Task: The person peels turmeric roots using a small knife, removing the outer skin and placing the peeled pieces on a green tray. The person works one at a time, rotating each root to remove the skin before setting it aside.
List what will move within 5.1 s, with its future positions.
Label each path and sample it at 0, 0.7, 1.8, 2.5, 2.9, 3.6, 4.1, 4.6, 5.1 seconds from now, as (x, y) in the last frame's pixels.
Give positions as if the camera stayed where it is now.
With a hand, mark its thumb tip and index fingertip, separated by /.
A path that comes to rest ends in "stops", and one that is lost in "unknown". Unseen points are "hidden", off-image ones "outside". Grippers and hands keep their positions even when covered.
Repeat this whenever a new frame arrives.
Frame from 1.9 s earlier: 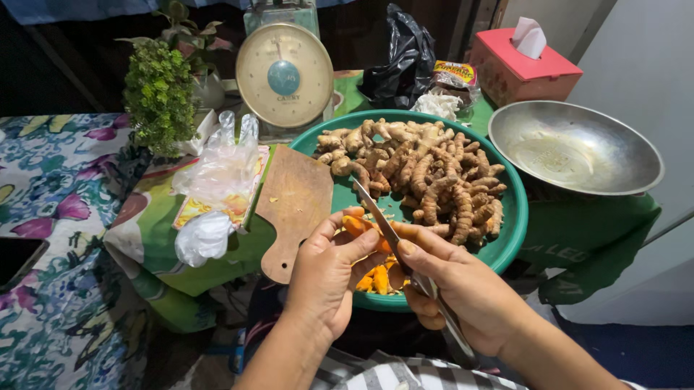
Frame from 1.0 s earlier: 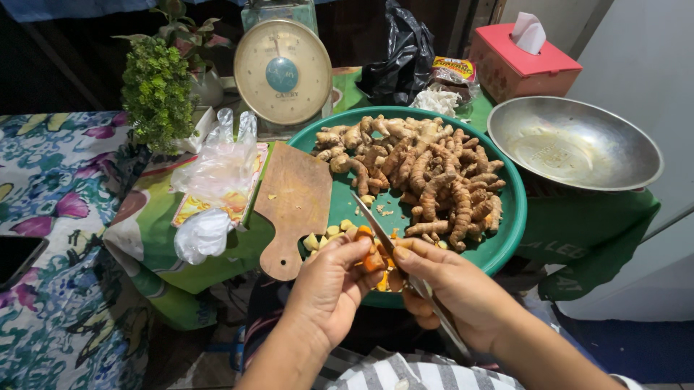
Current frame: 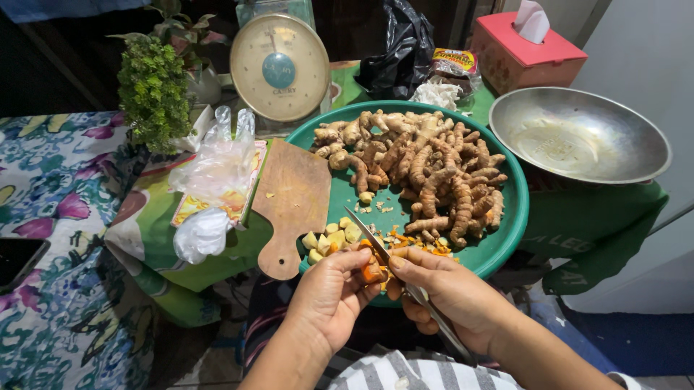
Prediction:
small steel knife: (395, 265) (395, 266) (389, 259) (386, 246) (385, 244) (397, 244) (378, 243) (374, 250) (386, 243)
orange peeled turmeric piece: (370, 265) (370, 266) (372, 249) (378, 250) (378, 252) (367, 227) stops
left hand: (363, 252)/(364, 246) (363, 252)/(364, 247) (363, 248)/(371, 233) (369, 239)/(373, 234) (368, 241)/(369, 239) (354, 226)/(360, 222) (351, 221)/(358, 228) (357, 234)/(361, 227) (356, 228)/(360, 223)
right hand: (396, 260)/(389, 272) (396, 260)/(389, 271) (394, 263)/(379, 245) (395, 254)/(384, 239) (395, 253)/(384, 240) (401, 241)/(382, 226) (399, 267)/(381, 234) (386, 269)/(380, 248) (396, 255)/(376, 223)

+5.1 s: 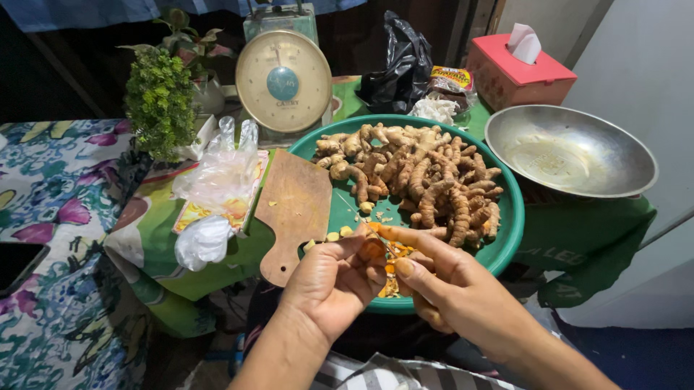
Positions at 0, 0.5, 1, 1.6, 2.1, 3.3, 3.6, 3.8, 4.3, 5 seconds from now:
small steel knife: (390, 251) (389, 256) (403, 255) (424, 256) (415, 262) (398, 261) (398, 263) (399, 262) (396, 258) (399, 255)
orange peeled turmeric piece: (372, 242) (378, 248) (389, 259) (378, 242) (381, 254) (374, 242) (373, 240) (374, 242) (377, 246) (385, 260)
left hand: (360, 237)/(364, 232) (366, 241)/(370, 239) (377, 246)/(386, 248) (366, 242)/(371, 227) (366, 256)/(371, 241) (368, 248)/(363, 228) (368, 247)/(362, 228) (369, 246)/(364, 229) (373, 253)/(365, 235) (374, 251)/(375, 248)
right hand: (401, 263)/(381, 232) (397, 267)/(382, 251) (408, 249)/(398, 249) (428, 248)/(410, 236) (419, 252)/(407, 260) (412, 268)/(384, 246) (412, 273)/(386, 248) (413, 270)/(390, 257) (406, 268)/(395, 259) (405, 255)/(394, 257)

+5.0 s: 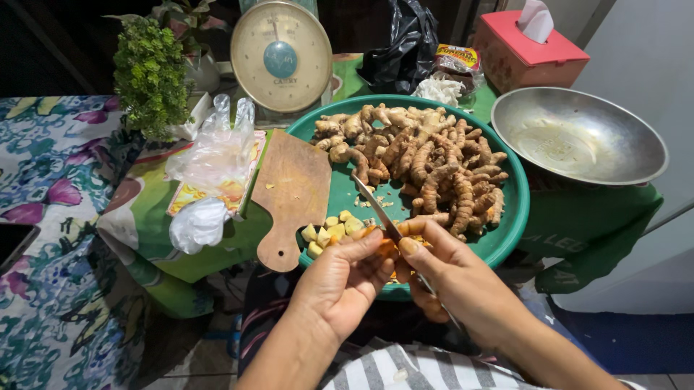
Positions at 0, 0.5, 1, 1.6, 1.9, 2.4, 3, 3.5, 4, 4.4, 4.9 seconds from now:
small steel knife: (399, 239) (403, 248) (400, 250) (397, 247) (399, 241) (397, 232) (422, 225) (407, 237) (418, 246) (428, 225) (397, 226)
orange peeled turmeric piece: (384, 244) (381, 242) (379, 244) (377, 245) (376, 231) (376, 218) (384, 219) (378, 209) (385, 215) (381, 211) (379, 209)
left hand: (373, 235)/(373, 232) (369, 234)/(371, 232) (369, 238)/(373, 234) (368, 238)/(373, 235) (370, 229)/(371, 220) (374, 225)/(371, 211) (381, 221)/(375, 212) (375, 219)/(363, 203) (384, 222)/(370, 209) (371, 210)/(371, 197) (366, 209)/(370, 198)
right hand: (405, 239)/(393, 241) (413, 246)/(393, 241) (407, 249)/(391, 245) (405, 249)/(392, 246) (409, 242)/(395, 231) (403, 241)/(390, 225) (422, 214)/(406, 220) (414, 242)/(392, 214) (411, 226)/(398, 222) (427, 207)/(411, 217) (412, 237)/(389, 206)

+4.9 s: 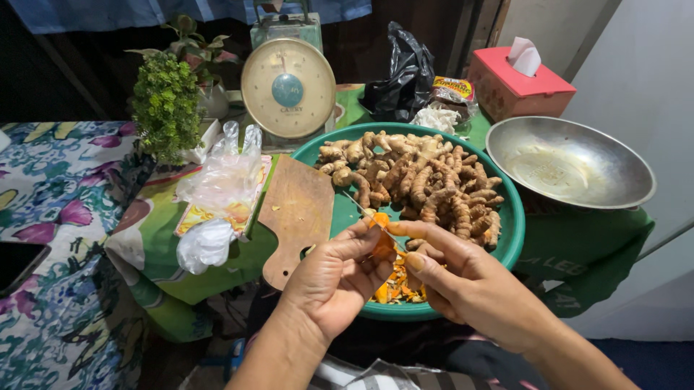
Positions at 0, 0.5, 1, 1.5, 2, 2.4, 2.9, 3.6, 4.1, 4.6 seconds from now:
small steel knife: (399, 249) (398, 244) (405, 249) (387, 245) (430, 251) (424, 248) (389, 250) (394, 250) (418, 254) (392, 253)
orange peeled turmeric piece: (382, 233) (381, 232) (373, 238) (376, 240) (365, 237) (366, 234) (367, 236) (370, 240) (368, 238) (361, 228)
left hand: (369, 232)/(374, 222) (371, 231)/(377, 221) (362, 230)/(370, 221) (366, 234)/(368, 227) (355, 234)/(363, 224) (357, 235)/(362, 223) (355, 242)/(364, 231) (358, 239)/(365, 239) (357, 242)/(365, 229) (359, 239)/(359, 226)
right hand: (413, 259)/(392, 230) (414, 255)/(390, 231) (413, 248)/(386, 224) (392, 254)/(376, 232) (419, 222)/(397, 245) (423, 233)/(404, 243) (393, 264)/(382, 228) (402, 257)/(387, 230) (420, 237)/(400, 235) (396, 266)/(375, 237)

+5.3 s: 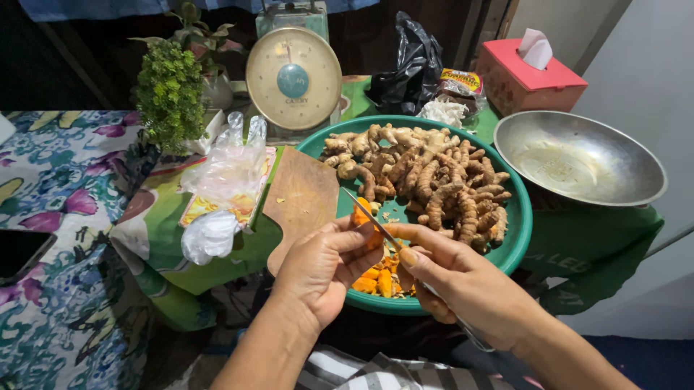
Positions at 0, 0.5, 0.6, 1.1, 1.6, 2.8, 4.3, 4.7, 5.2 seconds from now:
small steel knife: (401, 251) (440, 247) (440, 248) (491, 243) (495, 243) (494, 245) (492, 244) (454, 238) (456, 243)
orange peeled turmeric piece: (364, 220) (336, 219) (330, 222) (330, 226) (329, 228) hidden (377, 259) (409, 262) hidden
left hand: (362, 231)/(367, 221) (345, 236)/(343, 222) (340, 236)/(336, 220) (384, 289)/(375, 255) (332, 233)/(334, 224) (398, 284)/(396, 272) (357, 266)/(378, 252) (408, 269)/(411, 233) (406, 275)/(407, 267)
right hand: (409, 254)/(382, 231) (436, 223)/(419, 235) (434, 228)/(416, 250) (468, 253)/(467, 253) (471, 244)/(470, 257) (470, 243)/(470, 258) (465, 244)/(461, 241) (449, 251)/(440, 260) (439, 257)/(444, 270)

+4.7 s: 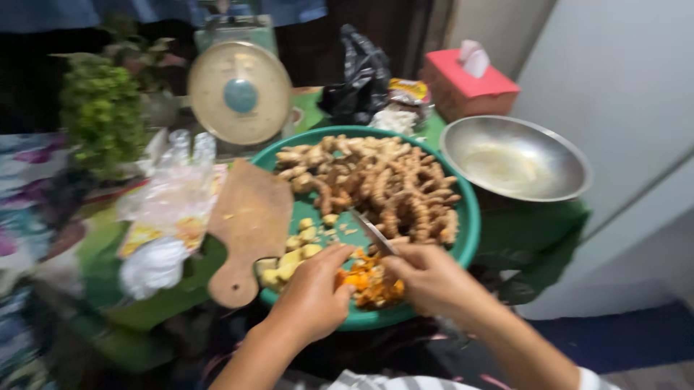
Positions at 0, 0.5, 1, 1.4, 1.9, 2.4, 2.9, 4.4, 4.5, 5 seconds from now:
small steel knife: (388, 250) (390, 255) (396, 259) (399, 260) (411, 255) (412, 256) (411, 256) (422, 244) (421, 244) (432, 239)
unpeeled turmeric root: (386, 243) (386, 243) (386, 243) (386, 243) (391, 238) (396, 234) (400, 231) (392, 231) (391, 233) (419, 211)
left hand: (348, 286)/(349, 249) (349, 291)/(351, 282) (342, 293)/(346, 279) (349, 290)/(338, 273) (380, 269)/(399, 237) (390, 266)/(397, 232) (374, 249)/(381, 244) (383, 245)/(373, 261) (381, 249)/(370, 265) (386, 245)/(392, 251)
right hand: (384, 264)/(378, 273) (375, 271)/(382, 283) (379, 283)/(384, 280) (383, 280)/(388, 282) (390, 270)/(390, 266) (391, 268)/(395, 263) (390, 262)/(396, 258) (397, 247)/(395, 249) (394, 251)/(393, 255) (407, 231)/(402, 244)

